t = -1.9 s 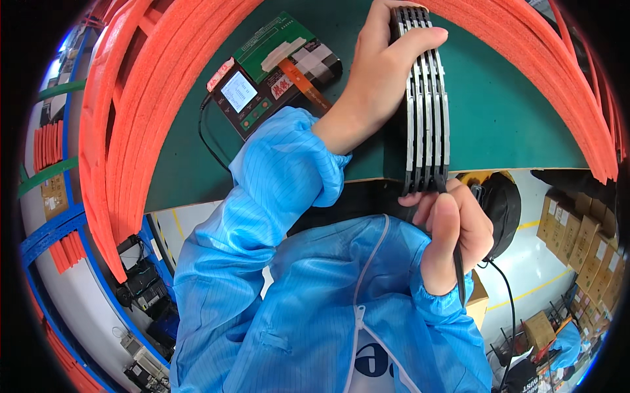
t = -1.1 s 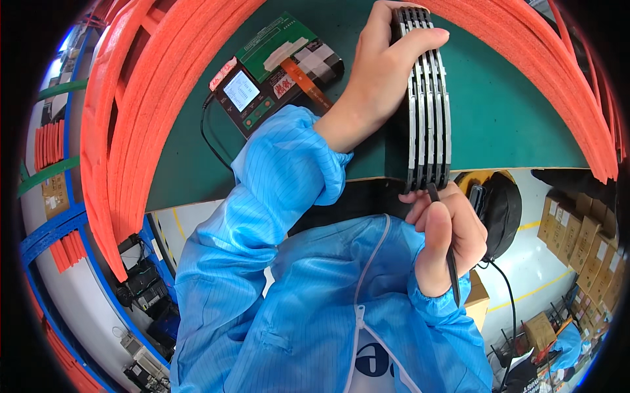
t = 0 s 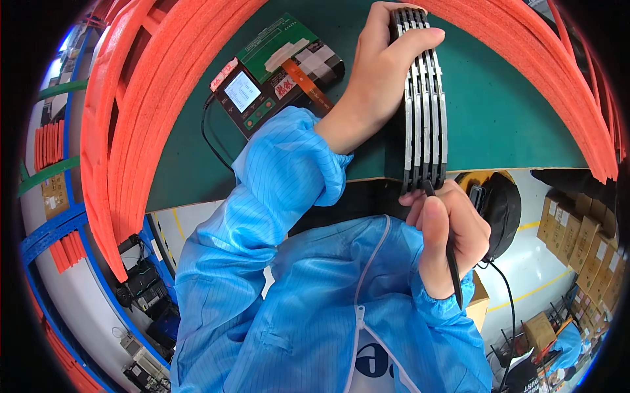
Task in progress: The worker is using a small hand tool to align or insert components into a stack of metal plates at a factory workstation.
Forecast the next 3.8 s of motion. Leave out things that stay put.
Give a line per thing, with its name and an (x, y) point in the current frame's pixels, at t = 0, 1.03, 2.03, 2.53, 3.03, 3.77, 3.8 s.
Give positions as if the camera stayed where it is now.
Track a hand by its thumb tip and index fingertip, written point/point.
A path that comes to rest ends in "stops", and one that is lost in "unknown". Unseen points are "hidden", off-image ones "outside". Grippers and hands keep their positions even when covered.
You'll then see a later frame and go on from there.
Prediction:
black plastic pry tool: (449, 246) (449, 244) (455, 241) (467, 237) (470, 238) (459, 243) (458, 241)
right hand: (433, 195)/(420, 217) (416, 198)/(422, 211) (439, 193)/(421, 215) (443, 190)/(425, 216) (446, 185)/(426, 221) (430, 192)/(417, 221) (430, 189)/(417, 219)

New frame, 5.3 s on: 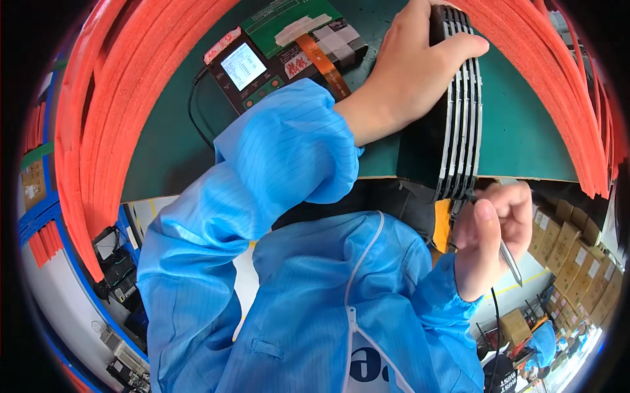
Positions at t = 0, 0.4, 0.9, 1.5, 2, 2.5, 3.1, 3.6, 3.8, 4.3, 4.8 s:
stack of black and silver plates: (461, 102) (468, 102) (465, 102) (466, 106) (462, 105) (459, 105) (454, 105) (452, 107) stops
black plastic pry tool: (499, 240) (495, 232) (493, 235) (492, 241) (486, 241) (483, 237) (484, 230) (492, 227) (496, 254) (477, 249) (487, 232)
left hand: (483, 40)/(461, 24) (484, 59)/(460, 21) (487, 40)/(463, 25) (490, 49)/(467, 29) (484, 39)/(462, 24) (479, 43)/(460, 25) (477, 45)/(460, 27) (478, 50)/(451, 27) stops
right hand: (493, 200)/(478, 208) (490, 210)/(478, 220) (486, 208)/(457, 249) (486, 207)/(456, 252) (485, 202)/(450, 247) (481, 200)/(442, 239) (480, 194)/(439, 228) (493, 195)/(459, 231) (493, 217)/(477, 236) (457, 240)/(475, 226) (466, 208)/(474, 198)

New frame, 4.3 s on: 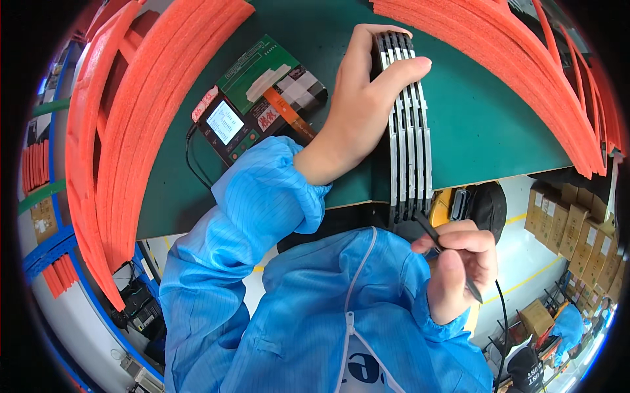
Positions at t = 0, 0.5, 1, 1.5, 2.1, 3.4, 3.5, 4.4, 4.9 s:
stack of black and silver plates: (408, 128) (410, 128) (420, 125) stops
black plastic pry tool: (451, 258) (456, 243) (468, 235) (462, 228) (458, 227) (458, 238) (457, 238) (455, 230) (457, 229)
right hand: (431, 253)/(447, 238) (434, 223)/(440, 213) (452, 216)/(448, 242) (452, 209)/(439, 232) (445, 199)/(428, 213) (447, 211)/(431, 242) (451, 213)/(436, 246) (448, 201)/(424, 228) (446, 200)/(432, 228)

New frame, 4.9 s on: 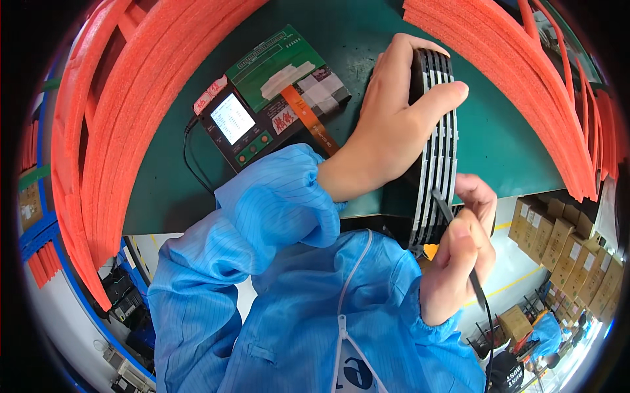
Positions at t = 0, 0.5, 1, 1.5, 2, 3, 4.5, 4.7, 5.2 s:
right hand: (460, 224)/(439, 246) (465, 230)/(431, 251) (466, 231)/(432, 257) (465, 229)/(432, 260) (463, 228)/(430, 220) (456, 227)/(427, 222) (450, 231)/(438, 255) (468, 234)/(444, 245) (443, 215)/(447, 200)

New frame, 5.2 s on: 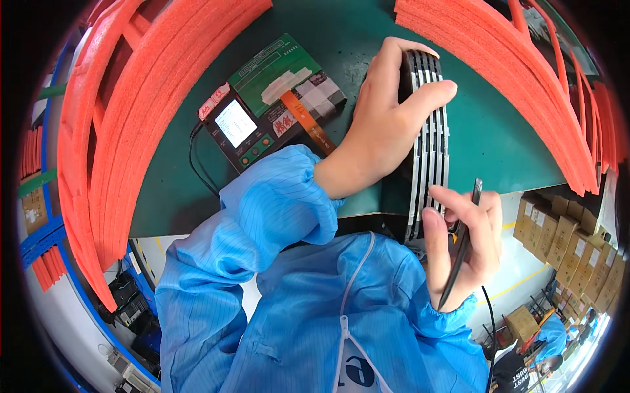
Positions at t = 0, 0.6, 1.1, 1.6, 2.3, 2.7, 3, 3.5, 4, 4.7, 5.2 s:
stack of black and silver plates: (428, 146) (441, 148) (446, 147) (444, 147) (434, 148) (431, 146) stops
black plastic pry tool: (464, 245) (480, 231) (479, 230) (505, 233) (505, 239) (467, 278) (444, 280) (435, 284) stops
left hand: (450, 90)/(428, 63) (458, 93)/(436, 65) (460, 94)/(438, 65) (457, 91)/(437, 62) (458, 97)/(437, 65) (463, 100)/(433, 64) (458, 94)/(439, 66) (459, 89)/(440, 64) (456, 87)/(438, 66) (451, 82)/(438, 66) (449, 82)/(435, 66)
right hand: (440, 211)/(444, 196) (456, 193)/(463, 193) (454, 188)/(463, 181) (467, 195)/(476, 193) (516, 216)/(493, 198) (463, 267)/(474, 259) (431, 270)/(451, 264) (426, 262)/(406, 280) (420, 258)/(406, 261) (415, 254)/(401, 258) (431, 255)/(410, 273)

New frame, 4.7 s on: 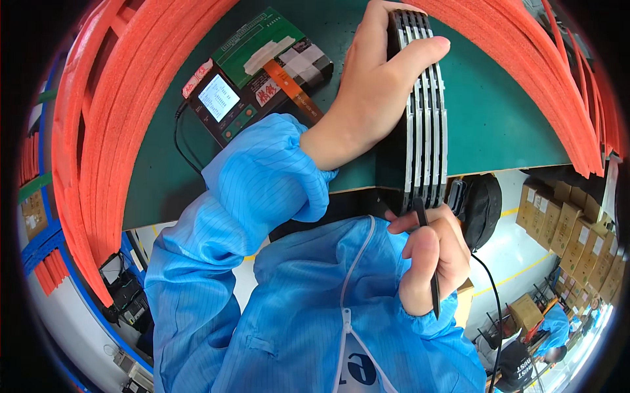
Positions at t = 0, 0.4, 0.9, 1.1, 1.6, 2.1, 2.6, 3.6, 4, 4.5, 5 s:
black plastic pry tool: (430, 258) (435, 261) (437, 264) (435, 259) (434, 258) (436, 263) (436, 257) (442, 255) (442, 250) (435, 260) (440, 256)
right hand: (416, 230)/(401, 236) (434, 230)/(411, 253) (419, 232)/(401, 244) (422, 226)/(404, 243) (423, 226)/(405, 245) (423, 228)/(404, 247) (424, 225)/(403, 246) (442, 225)/(403, 261) (443, 219)/(411, 261) (437, 227)/(403, 271) (444, 225)/(407, 270)

